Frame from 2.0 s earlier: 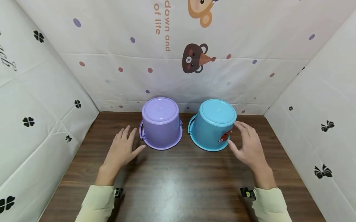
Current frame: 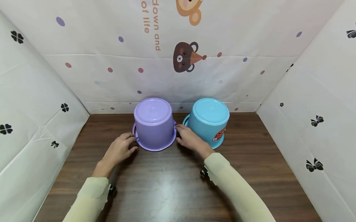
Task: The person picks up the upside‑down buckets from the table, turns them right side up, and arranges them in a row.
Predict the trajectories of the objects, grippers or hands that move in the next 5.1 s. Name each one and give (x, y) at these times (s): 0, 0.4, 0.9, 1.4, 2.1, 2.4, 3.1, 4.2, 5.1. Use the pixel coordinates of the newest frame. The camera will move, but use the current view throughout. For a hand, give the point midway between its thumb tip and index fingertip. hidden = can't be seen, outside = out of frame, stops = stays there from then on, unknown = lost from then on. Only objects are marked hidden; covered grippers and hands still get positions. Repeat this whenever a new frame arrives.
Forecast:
left hand: (136, 144) (137, 143) (136, 143) (133, 144) stops
right hand: (176, 133) (176, 135) (175, 139) (173, 143) (173, 137) (172, 137) (171, 138) (172, 139) (172, 141)

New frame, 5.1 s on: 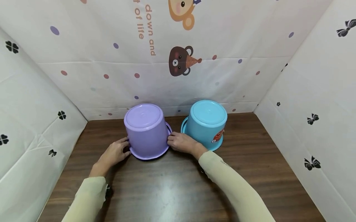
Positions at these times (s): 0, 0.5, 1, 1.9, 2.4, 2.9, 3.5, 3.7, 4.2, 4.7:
purple plastic bucket: (146, 131) (147, 128) (146, 129) (145, 128) (146, 122) (146, 121) (146, 123) (146, 125) (145, 132) (144, 130)
left hand: (129, 149) (129, 148) (126, 150) (121, 148) (120, 142) (120, 139) (119, 132) (119, 130) (120, 126) (118, 121)
right hand: (171, 144) (171, 142) (170, 144) (169, 143) (169, 142) (170, 141) (171, 138) (171, 136) (172, 132) (171, 124)

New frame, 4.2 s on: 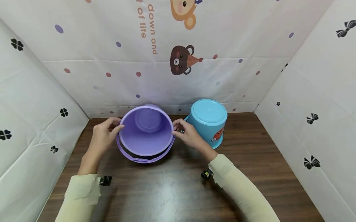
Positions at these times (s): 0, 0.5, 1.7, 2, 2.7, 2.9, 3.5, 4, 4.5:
purple plastic bucket: (146, 130) (145, 127) (145, 120) stops
left hand: (121, 124) (120, 118) (119, 108) (118, 108) (117, 109) (117, 109) (116, 112) (119, 110) (119, 110)
right hand: (173, 130) (172, 123) (169, 110) (168, 110) (167, 107) (167, 106) (166, 110) (166, 107) (167, 107)

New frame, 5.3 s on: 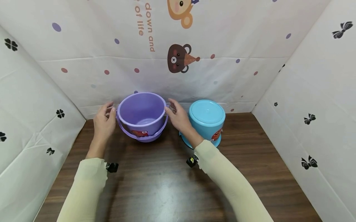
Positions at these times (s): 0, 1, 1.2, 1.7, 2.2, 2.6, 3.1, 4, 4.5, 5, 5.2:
left hand: (112, 105) (133, 108) (143, 111) (161, 120) (176, 133) (180, 137) (183, 140) stops
right hand: (167, 102) (193, 116) (204, 121) (223, 131) (229, 133) (228, 135) (224, 138) (223, 139) stops

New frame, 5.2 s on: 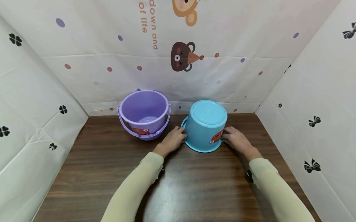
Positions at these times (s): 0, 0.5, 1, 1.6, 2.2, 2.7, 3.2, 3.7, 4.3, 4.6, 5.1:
turquoise plastic bucket: (205, 126) (205, 125) (204, 125) (202, 123) (200, 121) (202, 118) (201, 116) (201, 113) (202, 113) (203, 113) (205, 120)
left hand: (185, 142) (186, 141) (184, 140) (182, 141) (182, 139) (183, 138) (185, 136) (184, 134) (183, 127) (183, 123) (183, 116)
right hand: (224, 141) (223, 141) (221, 141) (219, 143) (220, 140) (223, 134) (226, 132) (227, 129) (228, 122) (230, 119) (230, 112)

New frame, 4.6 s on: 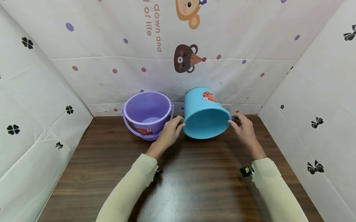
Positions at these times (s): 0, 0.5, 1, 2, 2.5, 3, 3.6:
turquoise plastic bucket: (205, 113) (207, 120) (208, 117) (206, 118) (205, 116) stops
left hand: (186, 124) (186, 116) (185, 108) (185, 110) (186, 107) stops
right hand: (232, 119) (232, 113) (231, 104) stops

